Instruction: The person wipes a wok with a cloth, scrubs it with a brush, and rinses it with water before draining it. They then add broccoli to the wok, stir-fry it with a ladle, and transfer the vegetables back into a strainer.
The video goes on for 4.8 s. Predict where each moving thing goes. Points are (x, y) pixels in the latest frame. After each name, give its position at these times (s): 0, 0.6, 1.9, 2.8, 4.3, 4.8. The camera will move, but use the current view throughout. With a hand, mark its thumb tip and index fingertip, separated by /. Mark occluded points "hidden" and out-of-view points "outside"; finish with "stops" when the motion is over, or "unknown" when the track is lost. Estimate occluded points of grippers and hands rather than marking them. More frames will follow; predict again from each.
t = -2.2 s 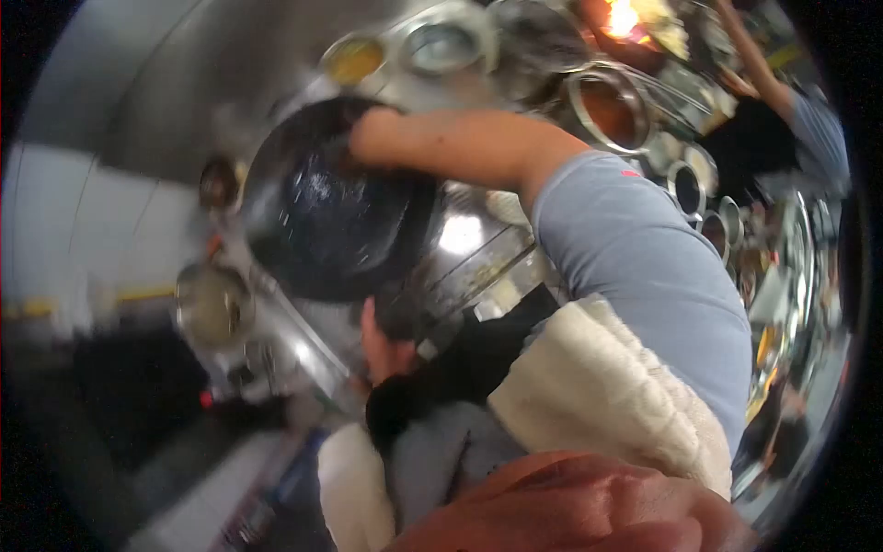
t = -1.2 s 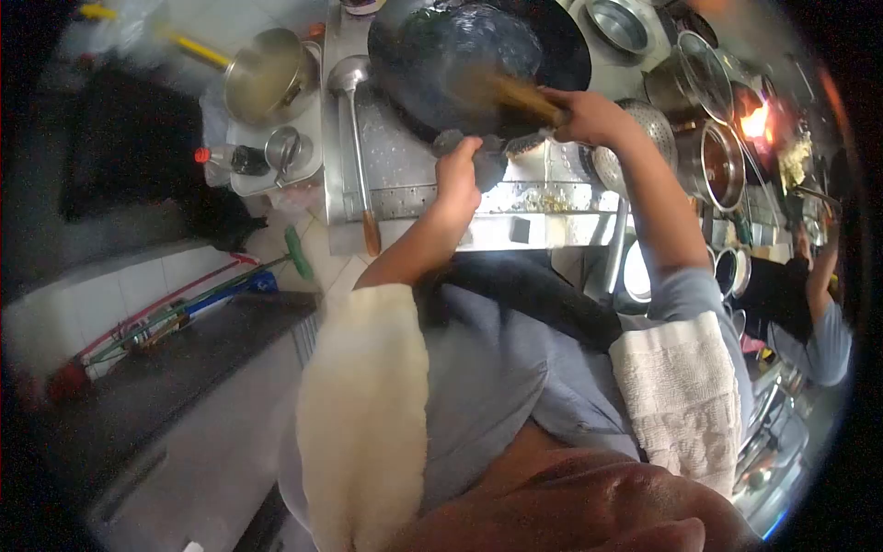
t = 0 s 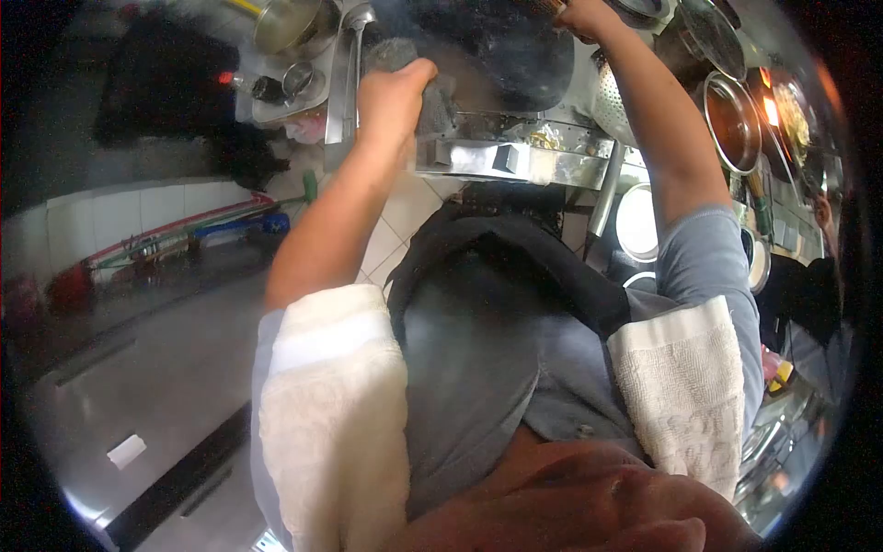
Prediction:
black wok: (472, 34) (480, 23) outside outside (474, 7) (474, 7)
dark gray cloth: (421, 86) (412, 40) (454, 81) (459, 76) (395, 156) hidden
bamboo wok brush: (557, 7) (556, 13) (446, 6) outside (554, 122) (554, 122)
left hand: (424, 65)/(427, 77) (428, 48)/(412, 48) (435, 62)/(450, 67) (442, 57)/(455, 61) (401, 158)/(388, 153) (465, 232)/(449, 214)
right hand: (557, 24)/(561, 1) (553, 32)/(567, 12) (474, 20)/(471, 3) outside (500, 222)/(523, 207) (466, 334)/(476, 334)

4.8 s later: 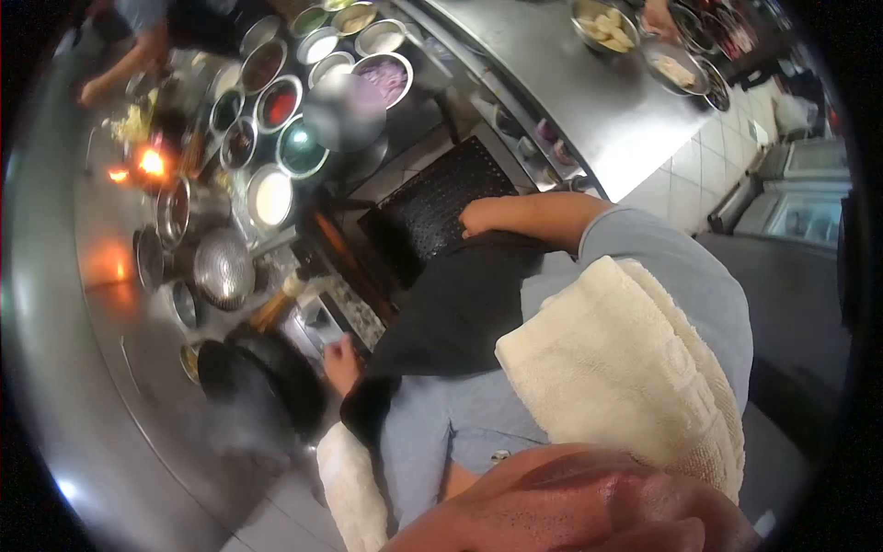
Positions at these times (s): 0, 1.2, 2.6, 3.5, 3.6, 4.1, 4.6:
dark gray cloth: hidden (368, 392) (368, 392) (348, 421) (324, 425) (187, 304) (145, 220)
wire mesh strainer: (148, 257) hidden (160, 278) (252, 387) stops
left hand: (346, 334)/(349, 349) (374, 344)/(370, 326) (310, 350)/(310, 348) (350, 425)/(353, 426) (332, 435)/(332, 435) (275, 426)/(269, 427) (300, 410)/(306, 409)
right hand: (467, 241)/(467, 227) (417, 235)/(417, 233) (187, 210)/(183, 210) (262, 394)/(250, 404) (290, 423)/(273, 450) (177, 303)/(172, 303) (140, 221)/(139, 213)

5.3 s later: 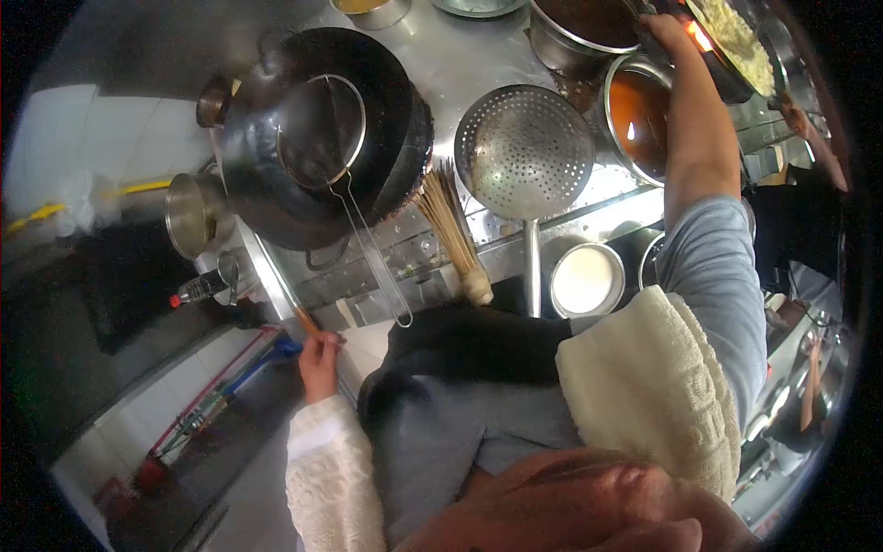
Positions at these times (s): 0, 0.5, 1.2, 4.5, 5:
dark gray cloth: (648, 30) (638, 3) outside hidden hidden
steel oil pot: (584, 30) (560, 11) (433, 31) hidden hidden
left hand: (331, 337)/(334, 339) (377, 279)/(404, 272) (341, 321)/(359, 313) unknown
right hand: (637, 20)/(642, 26) outside outside unknown

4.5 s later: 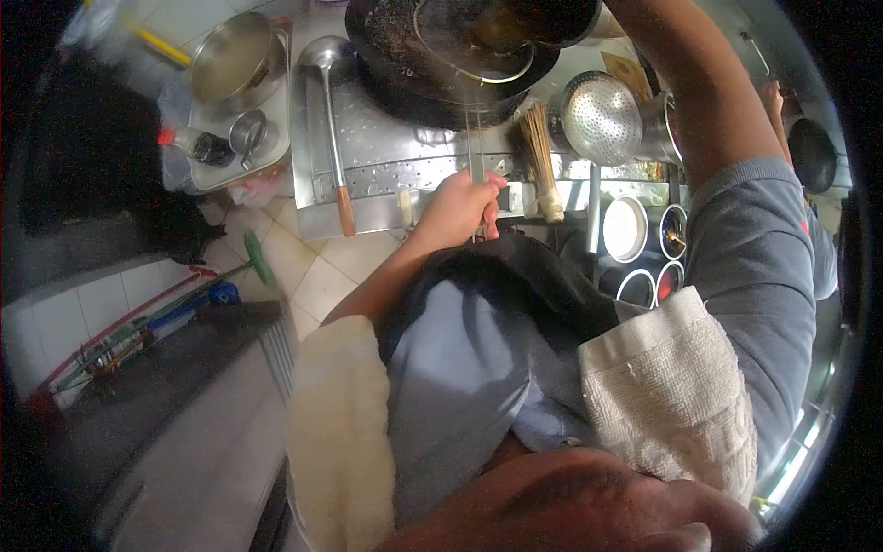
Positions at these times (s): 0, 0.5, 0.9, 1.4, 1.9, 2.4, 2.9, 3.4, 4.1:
dark gray cloth: hidden hidden hidden (669, 72) (705, 160) (453, 212) (418, 214) hidden hidden
wire mesh strainer: hidden hidden hidden (624, 18) (656, 56) (661, 52) stops

